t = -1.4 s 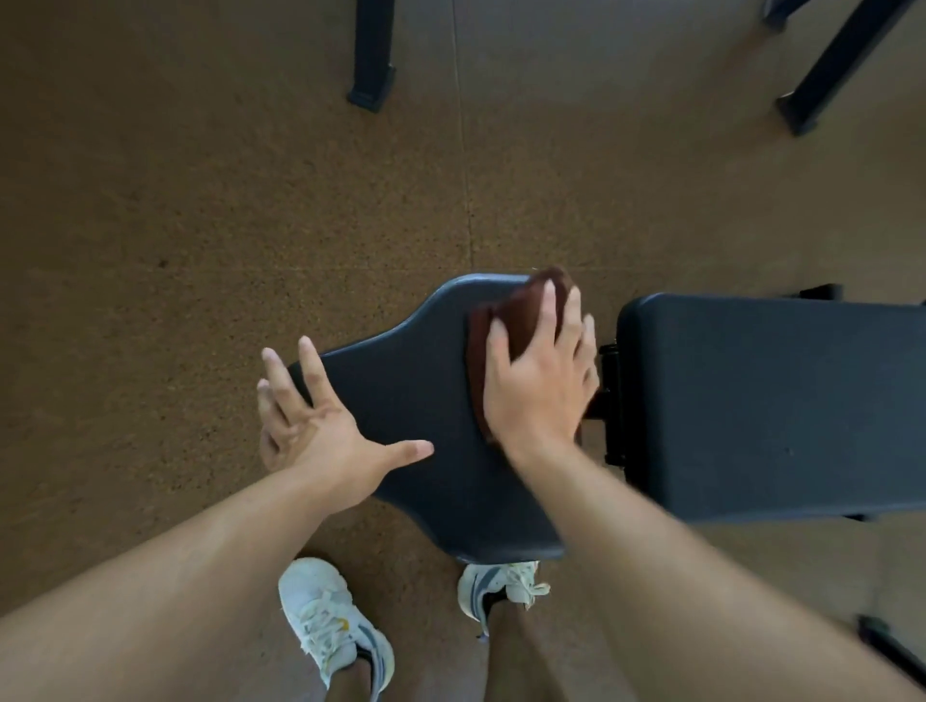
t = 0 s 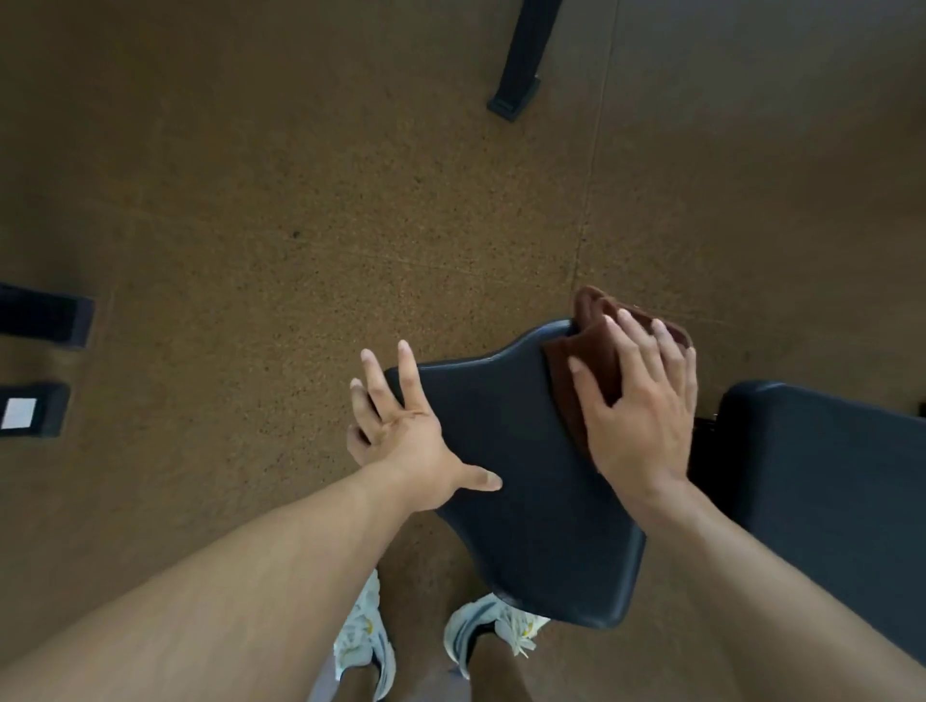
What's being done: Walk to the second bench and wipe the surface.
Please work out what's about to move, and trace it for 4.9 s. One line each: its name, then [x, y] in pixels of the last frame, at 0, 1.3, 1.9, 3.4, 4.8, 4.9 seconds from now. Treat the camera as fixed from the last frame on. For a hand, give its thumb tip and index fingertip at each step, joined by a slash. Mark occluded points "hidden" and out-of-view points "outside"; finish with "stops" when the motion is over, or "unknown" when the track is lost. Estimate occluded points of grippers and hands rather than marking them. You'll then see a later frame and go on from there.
brown cleaning cloth: [613, 371] [588, 570] [670, 427] [829, 416] outside outside
left hand: [500, 475]/[391, 339] [517, 517]/[503, 386] [534, 584]/[507, 392] [692, 564]/[662, 389] [856, 433]/[748, 384] [843, 434]/[745, 385]
right hand: [580, 359]/[603, 323] [582, 544]/[659, 552] [697, 388]/[713, 372] [790, 365]/[809, 337] [922, 442]/outside [914, 386]/[919, 366]

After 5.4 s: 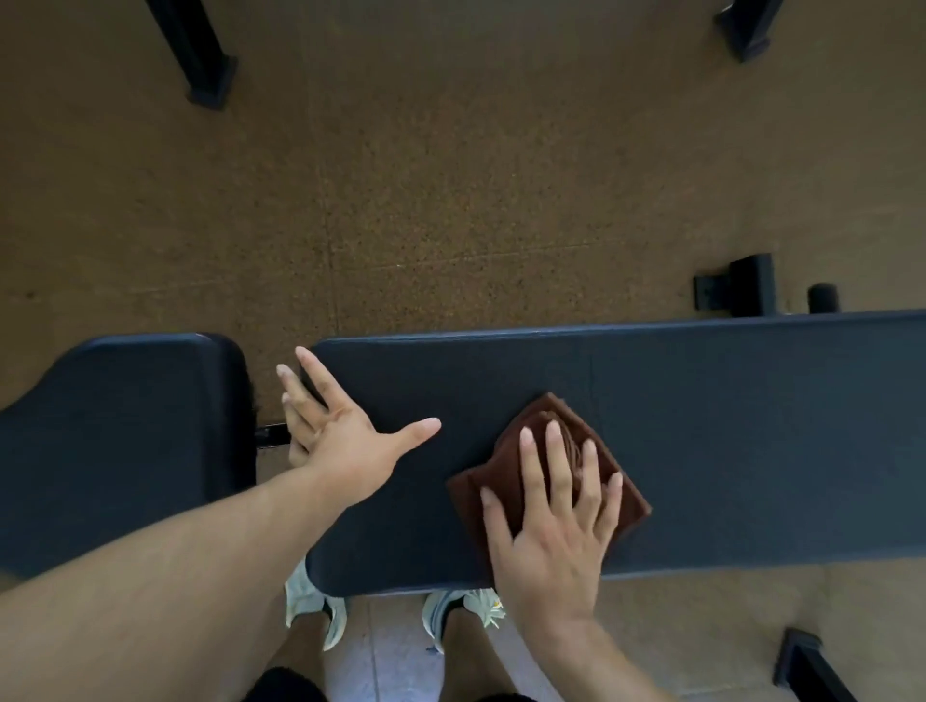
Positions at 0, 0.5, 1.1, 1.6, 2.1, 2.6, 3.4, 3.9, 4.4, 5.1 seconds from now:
brown cleaning cloth: [547, 485] [535, 478] [396, 386] [345, 549] [628, 555] [673, 346] [641, 335] [681, 466] [514, 497] [436, 492]
left hand: [440, 416]/[297, 347] [439, 415]/[294, 348] [250, 544]/[256, 489] [232, 632]/[242, 584] [462, 574]/[436, 481] [618, 517]/[545, 350] [625, 531]/[548, 357] [534, 602]/[434, 487] [435, 603]/[374, 537] [356, 596]/[364, 566]
right hand: [490, 489]/[528, 431] [493, 516]/[501, 450] [297, 393]/[368, 312] [305, 649]/[313, 586] [567, 567]/[616, 512] [597, 337]/[618, 283] [571, 328]/[579, 280] [615, 474]/[624, 409] [490, 561]/[457, 504] [410, 562]/[377, 507]

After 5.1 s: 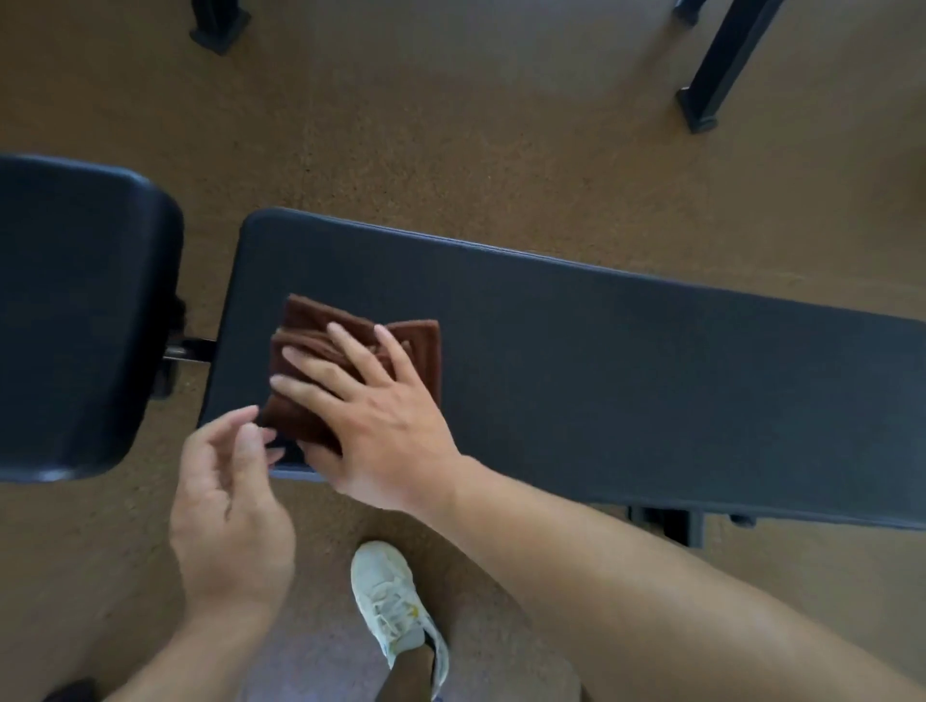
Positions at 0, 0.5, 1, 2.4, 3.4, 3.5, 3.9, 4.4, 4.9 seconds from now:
brown cleaning cloth: [353, 376] [786, 444] [675, 306] [870, 493] [906, 438] [900, 442] [893, 464] [925, 409] [901, 375]
left hand: [241, 428]/[258, 404] [682, 488]/[665, 448] [690, 501]/[659, 428] [741, 464]/[693, 438] outside/[912, 483] [919, 422]/[883, 433] [876, 398]/[839, 412] [873, 398]/[845, 414] [863, 391]/[842, 414]
right hand: [311, 440]/[287, 378] [734, 427]/[762, 384] [645, 343]/[628, 294] [881, 474]/[866, 433] [911, 415]/outside [907, 435]/outside outside [907, 413]/[919, 368] [880, 332]/[883, 297]

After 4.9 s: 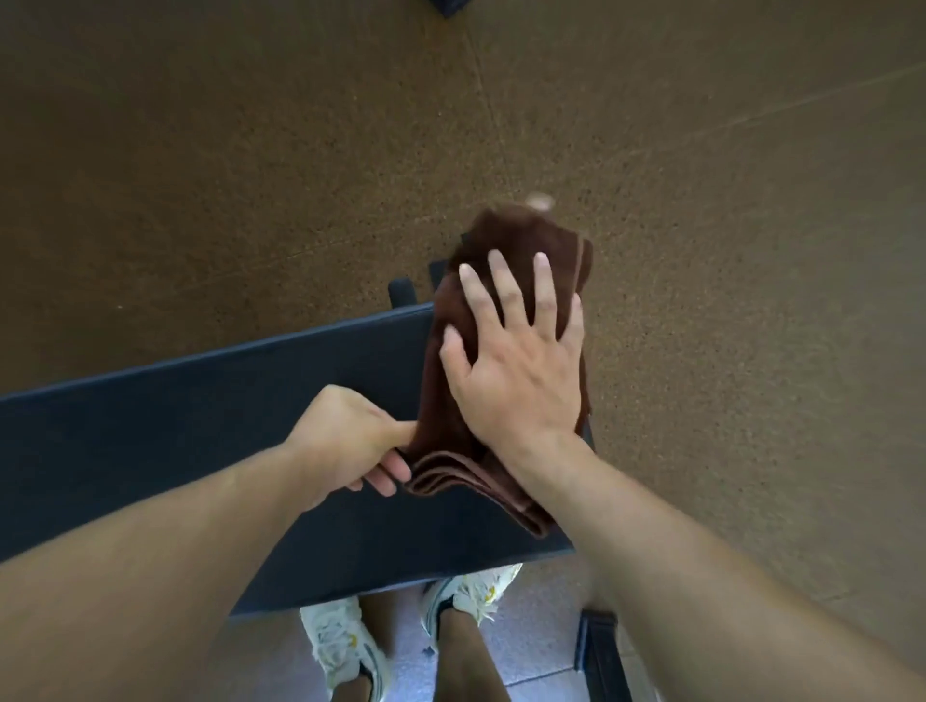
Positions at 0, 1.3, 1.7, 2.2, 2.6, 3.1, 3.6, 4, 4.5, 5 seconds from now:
brown cleaning cloth: [506, 369] [377, 475] [169, 514] [200, 424] [398, 502] [266, 415] [225, 541] [18, 493] outside outside
left hand: [437, 417]/[418, 454] [169, 557]/[164, 633] [17, 561]/[9, 559] [109, 602]/outside [140, 610]/[65, 458] [140, 609]/[69, 460] [140, 597]/[49, 463] outside outside outside
right hand: [455, 328]/[475, 265] [318, 449]/[339, 376] [110, 517]/[126, 445] [109, 387]/[153, 325] [348, 497]/[400, 434] [186, 398]/[203, 331] [162, 567]/[207, 519] outside outside outside

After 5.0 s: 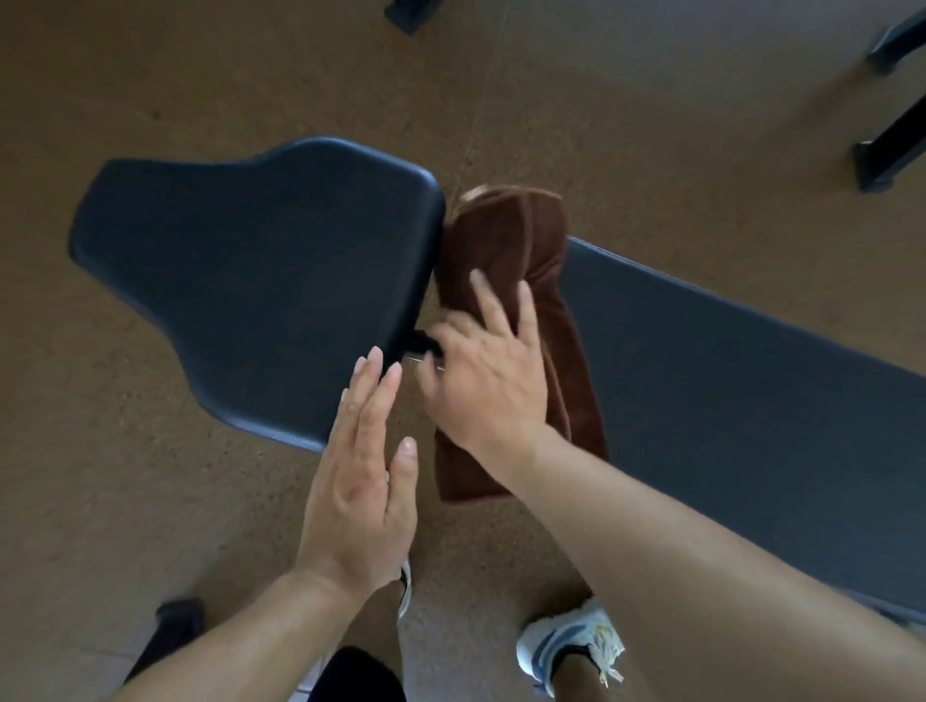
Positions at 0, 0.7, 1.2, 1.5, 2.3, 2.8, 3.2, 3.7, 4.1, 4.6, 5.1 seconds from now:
brown cleaning cloth: [515, 344] [715, 468] outside outside [672, 433] [299, 316] [170, 237] [366, 239] [354, 224] [233, 176] [131, 285]
left hand: [405, 437]/[393, 364] [694, 433]/[676, 370] outside outside [539, 403]/[524, 356] [198, 324]/[169, 319] [100, 235]/outside [221, 278]/[97, 151] [225, 272]/[103, 133] [209, 297]/[108, 153] outside
right hand: [430, 349]/[434, 335] [658, 519]/[656, 446] outside outside [643, 437]/[628, 400] [276, 312]/[339, 265] [104, 184]/[140, 148] [374, 188]/[423, 152] [365, 182]/[419, 154] [171, 193]/[220, 144] [84, 405]/[83, 317]

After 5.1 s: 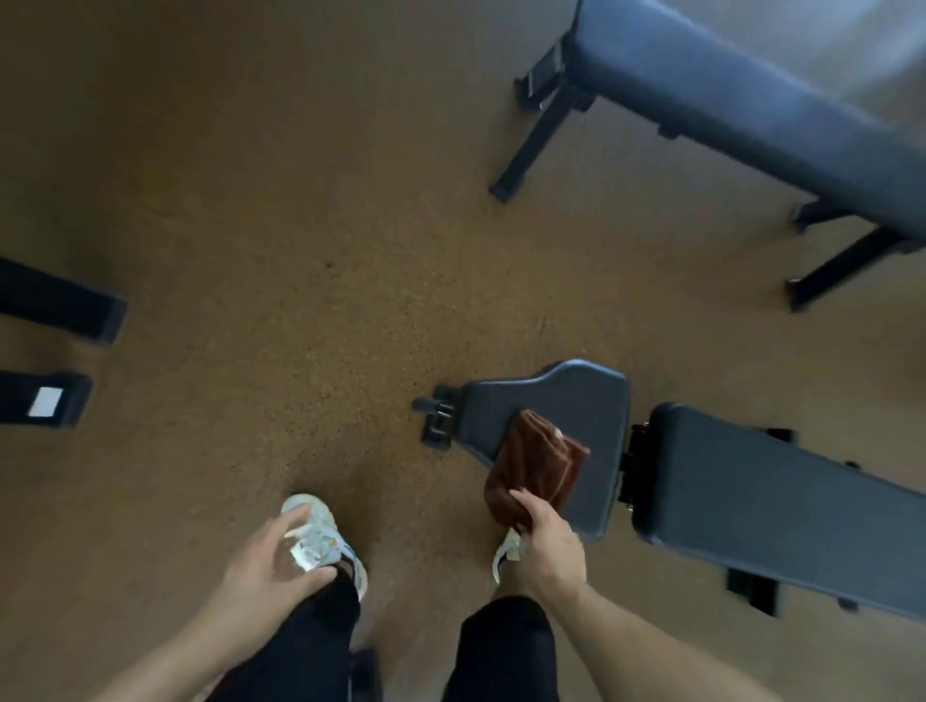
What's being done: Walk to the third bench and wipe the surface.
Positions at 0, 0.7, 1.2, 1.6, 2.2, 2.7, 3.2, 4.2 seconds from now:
brown cleaning cloth: [534, 466] [191, 375] [422, 21] outside outside outside outside [607, 3]
left hand: [339, 580]/[322, 511] [136, 170]/[181, 230] outside outside outside outside outside outside/[561, 26]
right hand: [527, 531]/[509, 483] [294, 342]/[237, 346] [422, 118]/[425, 96] outside outside outside outside outside

